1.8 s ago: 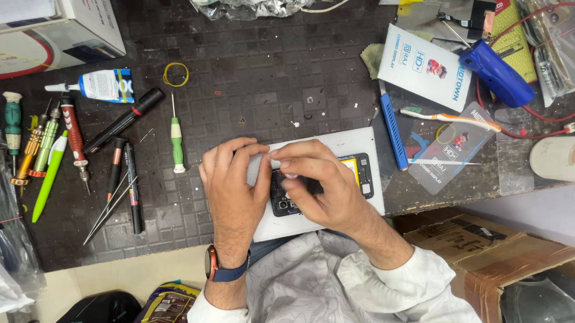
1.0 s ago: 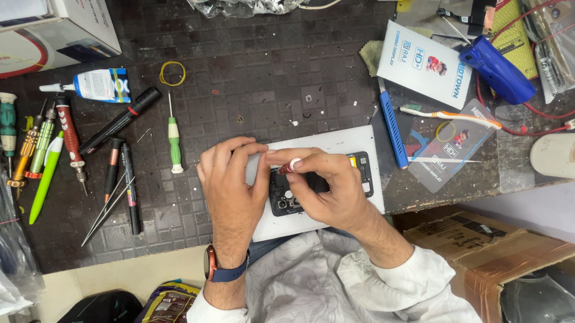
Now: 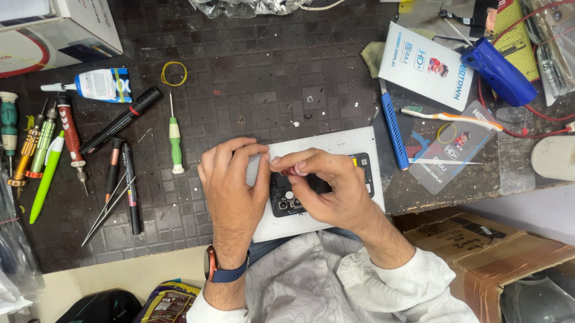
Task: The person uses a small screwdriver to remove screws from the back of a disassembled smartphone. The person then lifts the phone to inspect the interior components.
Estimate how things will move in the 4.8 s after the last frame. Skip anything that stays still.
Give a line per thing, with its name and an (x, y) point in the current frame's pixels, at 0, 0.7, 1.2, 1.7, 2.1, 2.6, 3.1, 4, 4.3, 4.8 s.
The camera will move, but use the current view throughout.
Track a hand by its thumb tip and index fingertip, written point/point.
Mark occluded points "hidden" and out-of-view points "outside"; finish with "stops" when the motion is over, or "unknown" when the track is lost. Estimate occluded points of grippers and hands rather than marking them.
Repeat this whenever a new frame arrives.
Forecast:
red metal precision screwdriver with silver cap: (293, 170) (291, 168) (292, 164) (302, 171) (317, 150) (308, 167) (304, 179) (295, 190) (291, 195) (291, 197)
left hand: (267, 158)/(264, 150) (267, 158)/(264, 150) (267, 158)/(264, 150) (268, 159)/(264, 151) (268, 162)/(268, 158) (260, 181)/(269, 162) (259, 184)/(269, 162) (270, 173)/(269, 160) stops
right hand: (290, 177)/(303, 162) (281, 177)/(295, 165) (289, 171)/(303, 160) (287, 180)/(310, 163) (317, 155)/(342, 124) (303, 175)/(321, 144) (294, 187)/(310, 162) (288, 207)/(285, 195) (288, 211)/(296, 194) (287, 213)/(297, 200)

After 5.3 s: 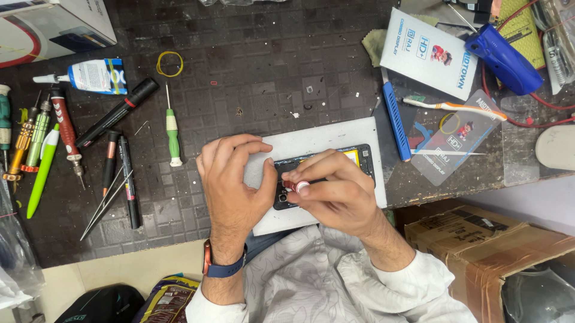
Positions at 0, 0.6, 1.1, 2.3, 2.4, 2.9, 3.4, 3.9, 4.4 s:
red metal precision screwdriver with silver cap: (296, 187) (295, 187) (292, 189) (298, 184) (299, 182) (295, 184) (325, 147) (339, 142) (307, 177)
left hand: (268, 161)/(266, 151) (269, 162)/(266, 150) (269, 162)/(266, 150) (244, 162)/(253, 149) (245, 160)/(253, 149) (243, 165)/(254, 149) (276, 177)/(277, 160) (284, 166)/(279, 164) (267, 146)/(263, 136)
right hand: (287, 198)/(303, 188) (298, 190)/(306, 188) (283, 199)/(302, 189) (289, 191)/(303, 181) (293, 190)/(304, 178) (285, 198)/(300, 186) (328, 149)/(358, 130) (344, 141)/(377, 120) (300, 188)/(317, 165)

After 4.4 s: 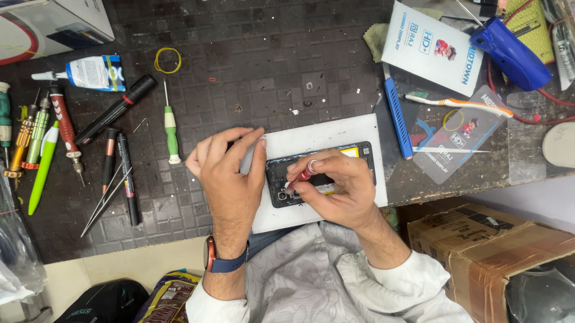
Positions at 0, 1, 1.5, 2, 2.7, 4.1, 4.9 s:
red metal precision screwdriver with silver cap: (304, 175) (297, 193) (290, 209) (289, 214) (283, 221) (296, 201) (298, 199)
right hand: (298, 185)/(314, 162) (291, 202)/(298, 195) (283, 215)/(289, 210) (281, 221)/(288, 215) (273, 230)/(280, 223) (283, 208)/(299, 206) (287, 201)/(298, 192)

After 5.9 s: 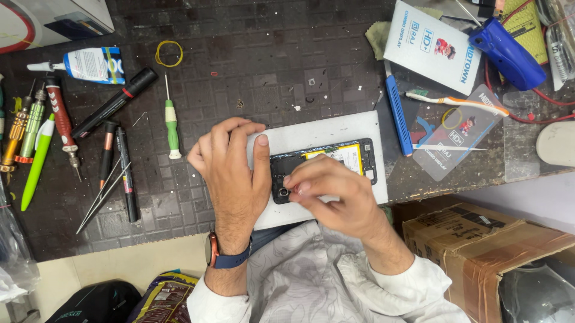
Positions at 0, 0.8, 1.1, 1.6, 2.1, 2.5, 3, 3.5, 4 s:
red metal precision screwdriver with silver cap: (297, 188) (348, 143) (349, 143) (346, 178) (337, 185) (320, 212) (320, 211) (322, 213) (326, 212)
left hand: (263, 138)/(261, 130) (298, 167)/(292, 168) (303, 172)/(296, 168) (267, 138)/(264, 136) (264, 135)/(261, 129) stops
right hand: (293, 197)/(304, 187) (351, 146)/(385, 124) (352, 146)/(386, 122) (343, 184)/(376, 164) (327, 192)/(357, 174) (316, 208)/(323, 209) (307, 219)/(325, 212) (305, 221)/(319, 216) (309, 215)/(336, 219)

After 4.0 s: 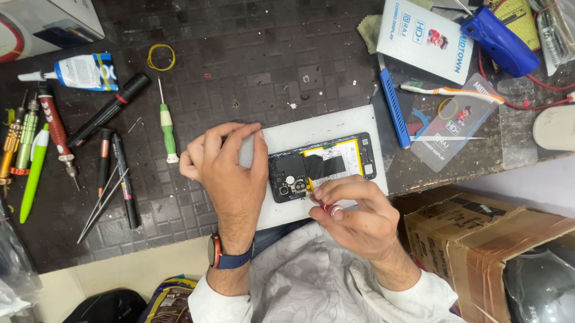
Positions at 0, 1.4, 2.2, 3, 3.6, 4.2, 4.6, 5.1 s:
red metal precision screwdriver with silver cap: (328, 208) (332, 205) (333, 210) (330, 205) (341, 195) (354, 148) (359, 152) (323, 188)
left hand: (260, 135)/(258, 129) (263, 138)/(258, 131) (260, 135)/(256, 131) (261, 135)/(257, 131) (260, 138)/(255, 132) (305, 176)/(300, 169) (277, 146)/(273, 140) (265, 137)/(264, 123)
right hand: (311, 212)/(338, 214) (319, 206)/(339, 204) (323, 208)/(344, 213) (315, 210)/(344, 213) (336, 193)/(356, 184) (363, 147)/(393, 128) (369, 152)/(404, 135) (322, 192)/(348, 174)

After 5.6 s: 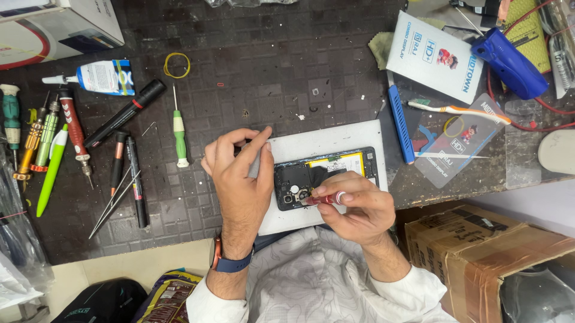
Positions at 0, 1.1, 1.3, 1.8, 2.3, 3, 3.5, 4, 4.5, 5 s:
red metal precision screwdriver with silver cap: (327, 199) (316, 222) (311, 224) (315, 218) (318, 222) (313, 219) (314, 219) (314, 219) (314, 218) (318, 214)
left hand: (269, 149)/(271, 131) (270, 149)/(270, 131) (276, 153)/(273, 145) (283, 152)/(272, 135) (183, 176)/(214, 184) (253, 158)/(234, 145) (263, 159)/(257, 161) (240, 172)/(236, 179) (135, 231)/(149, 215) (166, 250)/(133, 283)
right hand: (319, 203)/(343, 192) (309, 226)/(319, 228) (301, 234)/(315, 239) (306, 226)/(321, 227) (311, 222)/(321, 226) (300, 225)/(322, 226) (303, 224)/(322, 225) (304, 222)/(322, 222) (306, 221)/(321, 222) (306, 213)/(319, 216)

